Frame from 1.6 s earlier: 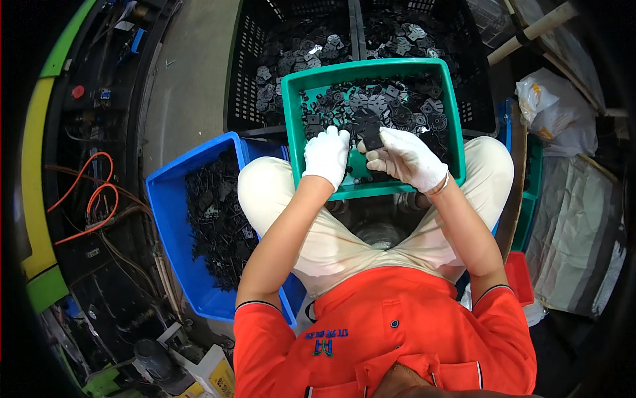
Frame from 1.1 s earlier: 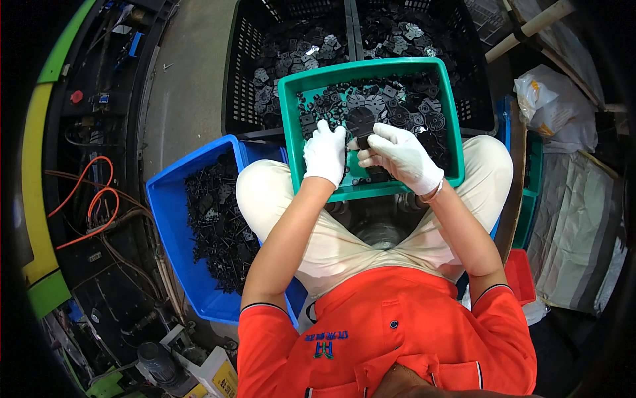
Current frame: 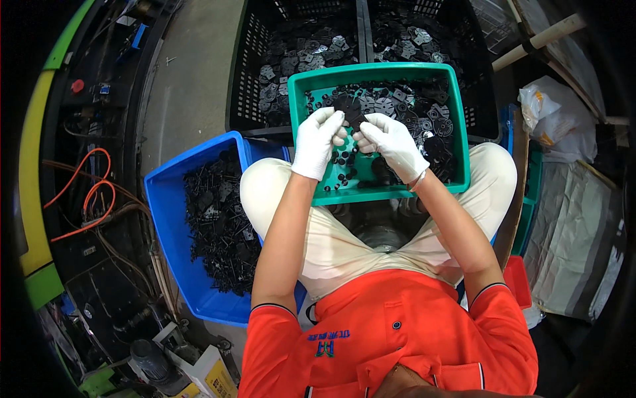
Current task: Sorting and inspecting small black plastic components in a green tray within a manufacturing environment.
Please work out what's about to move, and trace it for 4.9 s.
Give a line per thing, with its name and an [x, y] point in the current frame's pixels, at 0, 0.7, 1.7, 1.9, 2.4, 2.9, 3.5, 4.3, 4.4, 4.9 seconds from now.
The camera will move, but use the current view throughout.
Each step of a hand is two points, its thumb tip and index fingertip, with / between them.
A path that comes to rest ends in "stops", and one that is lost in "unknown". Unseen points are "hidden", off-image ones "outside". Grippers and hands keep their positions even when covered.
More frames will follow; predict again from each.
flat black plastic plate: hidden hidden [375, 123] [375, 123] [400, 110] hidden hidden hidden hidden hidden
flat black plastic plate: hidden hidden hidden hidden hidden hidden [387, 115] [386, 96] [385, 96] [363, 47]
flat black plastic plate: hidden hidden hidden hidden hidden hidden [375, 106] [347, 103] [356, 105] [356, 112]
left hand: [339, 113]/[341, 113] [325, 126]/[325, 119] [373, 142]/[362, 127] [372, 142]/[363, 130] [377, 133]/[377, 125] [442, 110]/[436, 84] [377, 109]/[375, 89] [348, 92]/[347, 80] [356, 98]/[355, 87] [354, 100]/[359, 87]
right hand: [362, 125]/[357, 121] [441, 66]/[428, 63] [384, 136]/[379, 137] [382, 138]/[376, 138] [410, 118]/[403, 119] [472, 71]/[460, 68] [399, 118]/[391, 110] [395, 113]/[390, 108] [396, 112]/[388, 108] [380, 62]/[371, 71]

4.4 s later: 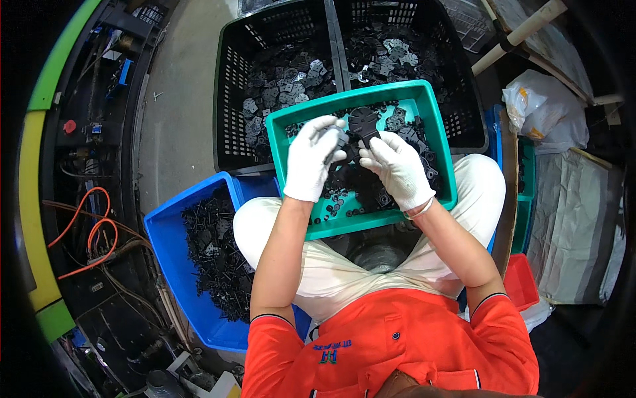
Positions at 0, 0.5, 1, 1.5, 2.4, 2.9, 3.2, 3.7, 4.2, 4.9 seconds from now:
flat black plastic plate: [364, 124] [336, 77] hidden hidden hidden hidden hidden hidden hidden hidden
flat black plastic plate: [336, 137] [338, 144] [335, 133] [348, 121] hidden hidden hidden hidden hidden hidden
flat black plastic plate: hidden hidden hidden hidden [346, 144] [348, 137] [350, 127] hidden hidden hidden
left hand: [335, 131]/[333, 119] [333, 132]/[339, 117] [320, 127]/[327, 109] [349, 136]/[338, 112] [338, 152]/[332, 143] [327, 136]/[326, 125] [332, 156]/[326, 136] [338, 150]/[334, 127] [354, 147]/[356, 122] [363, 146]/[351, 121]
right hand: [375, 140]/[369, 135] [354, 90]/[348, 100] [341, 145]/[343, 142] [359, 138]/[358, 129] [366, 131]/[359, 126] [358, 147]/[351, 144] [363, 143]/[354, 141] [395, 89]/[387, 87] [366, 134]/[369, 137] [363, 135]/[359, 138]

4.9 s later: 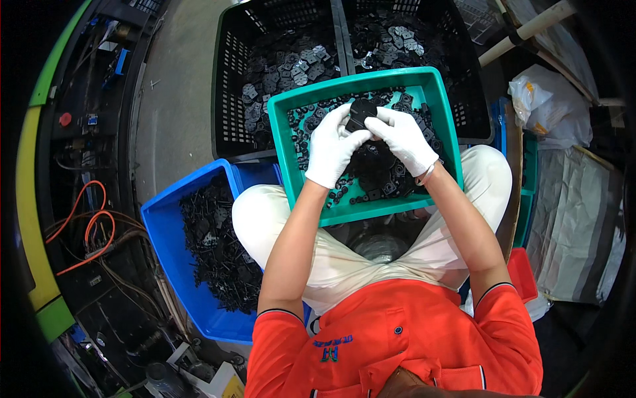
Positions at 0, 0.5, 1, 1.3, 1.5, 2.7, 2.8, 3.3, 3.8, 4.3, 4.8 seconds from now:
flat black plastic plate: [362, 114] [360, 101] hidden hidden hidden hidden hidden hidden hidden hidden hidden
flat black plastic plate: hidden hidden hidden [356, 118] [357, 124] [356, 120] [357, 120] [354, 134] [353, 135] [354, 132] [361, 127]
left hand: [368, 133]/[356, 108] [342, 126]/[333, 107] [346, 141]/[338, 117] [349, 141]/[342, 119] [341, 126]/[337, 116] [348, 116]/[350, 100] [349, 117]/[351, 103] [344, 118]/[348, 116] [334, 117]/[353, 117] [333, 116]/[351, 117] [345, 121]/[354, 110]
right hand: [368, 122]/[364, 125] [364, 116]/[361, 113] [329, 58]/[330, 60] [363, 131]/[367, 120] [369, 125]/[372, 114] [366, 133]/[362, 129] [365, 135]/[361, 131] [362, 151]/[363, 143] [365, 152]/[359, 151] [366, 153]/[367, 142] [369, 151]/[369, 136]

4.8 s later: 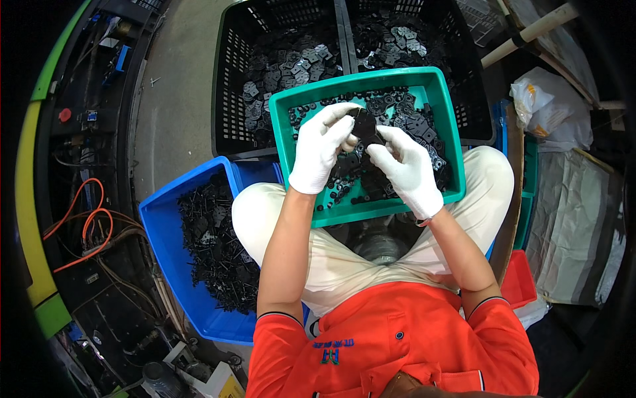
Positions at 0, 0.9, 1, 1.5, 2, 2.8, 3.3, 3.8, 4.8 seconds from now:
flat black plastic plate: hidden hidden hidden hidden [358, 116] [355, 129] [364, 131] [364, 120] hidden
left hand: [349, 119]/[357, 108] [351, 119]/[358, 104] [351, 117]/[358, 103] [345, 115]/[352, 105] [348, 128]/[347, 116] [351, 127]/[351, 116] [349, 126]/[354, 118] [363, 130]/[365, 122] [216, 168]/[215, 166]
right hand: [372, 150]/[372, 135] [380, 141]/[369, 131] [385, 137]/[369, 130] [379, 138]/[367, 136] [372, 111]/[376, 104] [362, 137]/[353, 123] [377, 141]/[367, 139] [376, 136]/[365, 135] [385, 149]/[377, 147]

